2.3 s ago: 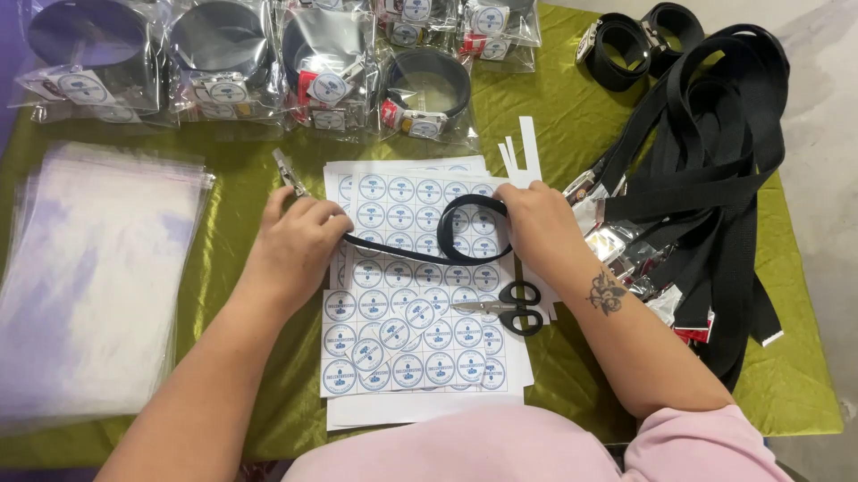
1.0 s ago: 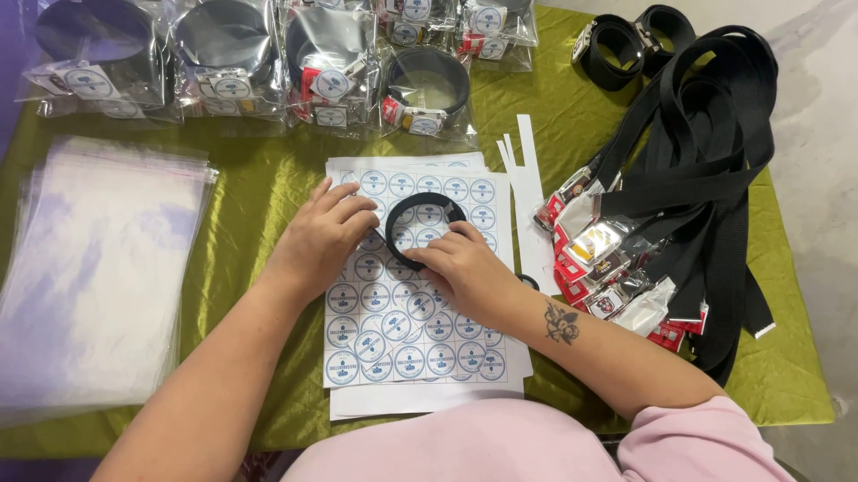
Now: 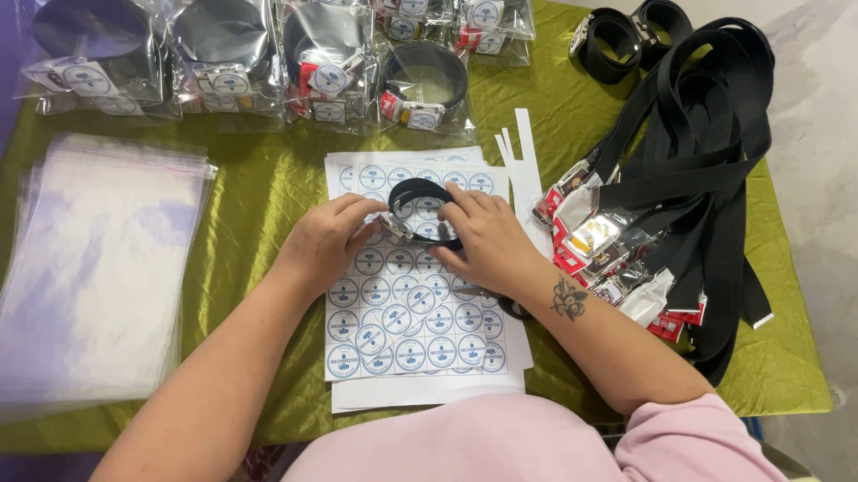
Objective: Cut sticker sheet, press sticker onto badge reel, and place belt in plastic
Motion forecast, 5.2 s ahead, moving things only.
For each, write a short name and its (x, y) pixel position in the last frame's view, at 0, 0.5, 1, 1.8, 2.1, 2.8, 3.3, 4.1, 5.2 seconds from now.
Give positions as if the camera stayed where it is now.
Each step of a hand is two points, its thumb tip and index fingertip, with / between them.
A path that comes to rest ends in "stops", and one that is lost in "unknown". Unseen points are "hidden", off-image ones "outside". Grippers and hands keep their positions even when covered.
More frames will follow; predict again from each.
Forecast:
black belt with silver buckle: (421, 212) (418, 206) (420, 206) (412, 214) (428, 196) (411, 216) (428, 199) (507, 240) (452, 180)
clear plastic bag: (107, 265) (107, 265) (90, 270) (273, 219) (280, 214) (279, 217) (288, 220) (375, 114) (414, 139)
left hand: (374, 224)/(385, 208) (193, 202)/(122, 163) (176, 222)/(171, 221) (352, 225)/(335, 228) (352, 212)/(328, 221) (344, 221)/(364, 191) (323, 229)/(341, 222) (370, 229)/(393, 208) (409, 273)/(270, 167)
right hand: (434, 250)/(443, 219) (435, 241)/(435, 228) (432, 252)/(430, 231) (436, 231)/(435, 221) (451, 217)/(451, 206) (437, 239)/(433, 227) (452, 224)/(452, 213) (531, 285)/(537, 268) (469, 214)/(475, 201)

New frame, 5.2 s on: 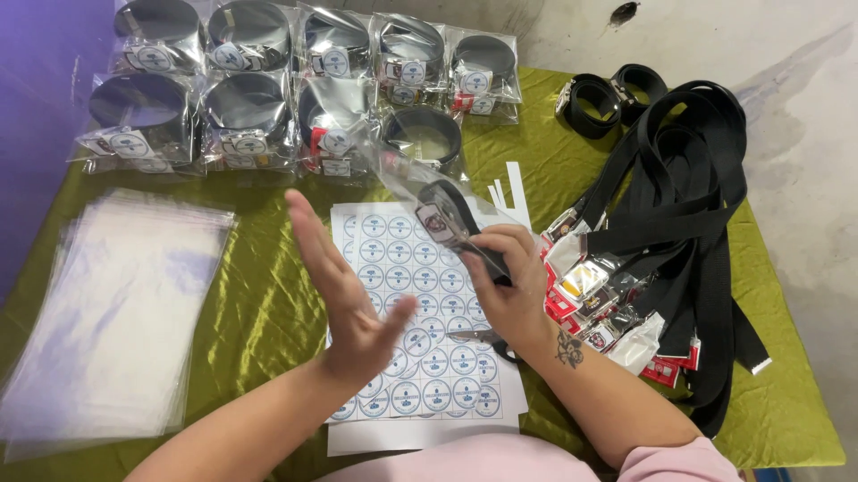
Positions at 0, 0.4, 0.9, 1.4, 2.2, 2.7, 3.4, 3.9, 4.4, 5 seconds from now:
black belt with silver buckle: (453, 221) (402, 270) (413, 264) (407, 250) (411, 249) (414, 255) (402, 252) (406, 254) (397, 235) (377, 219)
clear plastic bag: (416, 187) (343, 226) (421, 260) (418, 260) (422, 261) (431, 276) (425, 272) (437, 260) (430, 243) (415, 225)
black-handled scissors: (493, 337) (493, 337) hidden hidden hidden hidden hidden hidden hidden (497, 312)
left hand: (412, 303)/(295, 211) (355, 253)/(366, 216) (345, 257)/(406, 238) (365, 250)/(394, 236) (311, 245)/(375, 221) (357, 261)/(393, 238) (346, 262)/(384, 226) (372, 266)/(373, 190) (380, 287)/(395, 219) (409, 357)/(387, 326)
right hand: (468, 251)/(474, 240) (413, 304)/(416, 279) (422, 297)/(428, 264) (432, 291)/(422, 280) (433, 289)/(428, 280) (424, 305)/(417, 293) (432, 298)/(418, 288) (450, 282)/(435, 267) (488, 257)/(455, 239) (524, 328)/(518, 309)

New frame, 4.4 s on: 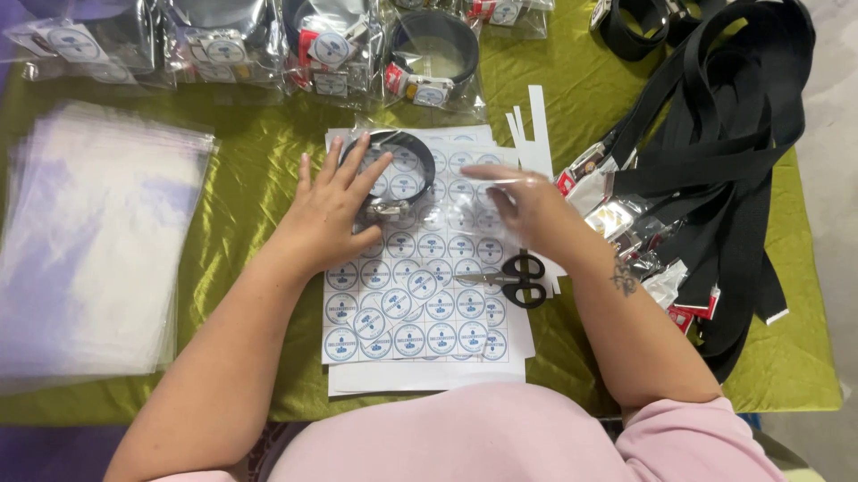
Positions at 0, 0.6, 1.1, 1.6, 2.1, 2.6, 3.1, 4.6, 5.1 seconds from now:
black belt with silver buckle: (393, 175) (371, 156) stops
clear plastic bag: (432, 185) (415, 164) stops
black-handled scissors: hidden (504, 269) (498, 251) (484, 290) (479, 319) (478, 323) (478, 322) (484, 324) (487, 323)
round blue-and-white sticker: hidden (423, 271) (429, 261) (437, 203) (451, 246) (458, 254) stops
short strip of round stickers: hidden (396, 291) (391, 272) (408, 228) (418, 270) (422, 278) stops
left hand: (374, 233)/(391, 155) (405, 309)/(382, 276) (386, 286)/(389, 257) (411, 214)/(409, 232) (421, 257)/(410, 276) (427, 267)/(416, 283) (428, 268)/(415, 282) (435, 271)/(426, 284) (434, 273)/(423, 236)
right hand: (496, 203)/(460, 182) (530, 281)/(525, 260) (520, 268)/(517, 244) (472, 320)/(472, 294) (479, 327)/(467, 324) (473, 332)/(465, 327) (472, 329)/(467, 328) (469, 333)/(491, 322) (471, 334)/(494, 321)

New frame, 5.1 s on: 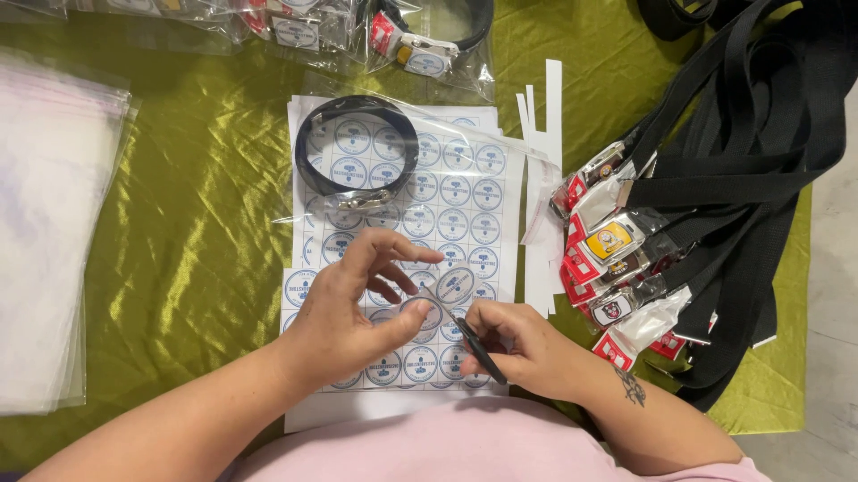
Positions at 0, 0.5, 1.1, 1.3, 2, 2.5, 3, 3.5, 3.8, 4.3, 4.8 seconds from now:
black belt with silver buckle: (355, 151) (355, 151) (355, 151) (355, 151) (355, 151) (345, 147) (348, 150) (351, 153) (352, 153) (356, 153) (387, 188)
clear plastic bag: (412, 163) (412, 163) (412, 163) (412, 163) (412, 163) (410, 160) (410, 163) (408, 168) (408, 169) (417, 164) (427, 151)
black-handled scissors: (475, 343) (464, 341) (481, 293) (487, 289) stops
round blue-and-white sticker: (456, 285) (440, 291) (416, 270) (439, 291) (571, 195) (462, 179) (381, 196) (366, 209) (356, 212) hidden hidden
short strip of round stickers: (414, 317) (399, 345) (390, 351) stops
left hand: (424, 308)/(414, 261) (413, 320)/(454, 286) (401, 276)/(423, 255) (421, 292)/(427, 245) (246, 144)/(296, 100) (247, 143)/(311, 107) (260, 141)/(317, 110) (266, 147)/(319, 114) (266, 148)/(320, 114) (300, 159)/(323, 117) (331, 146)/(332, 132)
right hand: (458, 364)/(484, 348) (456, 370)/(491, 353) (495, 313)/(498, 277) (468, 320)/(467, 280) (579, 207)/(580, 204) (477, 190)/(476, 176) (407, 205)/(400, 192) (385, 210)/(386, 165) (375, 216)/(390, 169) (459, 185)/(439, 154) (551, 176)/(543, 165)

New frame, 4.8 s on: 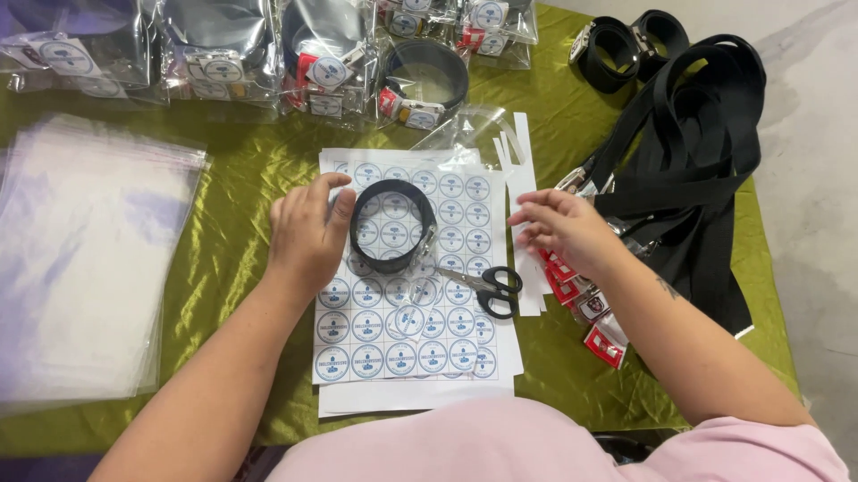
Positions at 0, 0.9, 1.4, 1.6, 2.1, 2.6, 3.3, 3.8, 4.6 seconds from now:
black belt with silver buckle: (393, 225) (398, 217) (402, 224) (401, 223) (401, 230) (412, 251) (426, 206) (424, 211) (423, 70)
clear plastic bag: (422, 194) (417, 186) (419, 196) (420, 194) (406, 183) (417, 241) (426, 192) (424, 200) (423, 76)
left hand: (350, 192)/(349, 187) (341, 199)/(344, 198) (341, 204)/(343, 204) (344, 205)/(344, 202) (324, 200)/(326, 216) (361, 235)/(356, 250) (382, 223)/(384, 198) (386, 224)/(373, 203) (363, 211)/(367, 203)
right hand: (525, 209)/(519, 202) (481, 202)/(480, 193) (485, 202)/(488, 198) (483, 204)/(489, 199) (485, 201)/(487, 194) (431, 293)/(436, 219) (473, 209)/(454, 187) (456, 220)/(446, 207) (457, 73)/(473, 72)

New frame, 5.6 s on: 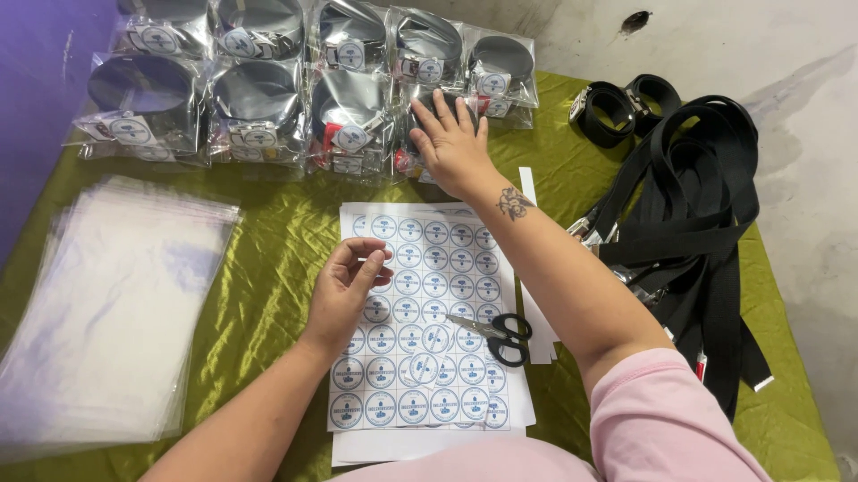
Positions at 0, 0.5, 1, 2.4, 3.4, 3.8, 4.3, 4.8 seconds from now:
black belt with yellow buckle: hidden hidden (666, 258) (736, 170) (767, 145) (592, 243) (560, 237) (571, 238)
left hand: (380, 256)/(384, 249) (384, 259)/(389, 253) (386, 262)/(389, 256) (394, 263)/(395, 256) (413, 279)/(410, 259) (411, 283)/(364, 217) (389, 303)/(395, 244) (401, 291)/(388, 236)
right hand: (414, 129)/(412, 100) (412, 129)/(418, 92) (629, 187)/(616, 187) (850, 123)/outside outside (605, 247)/(610, 206) (460, 333)/(458, 290) (479, 291)/(471, 274)

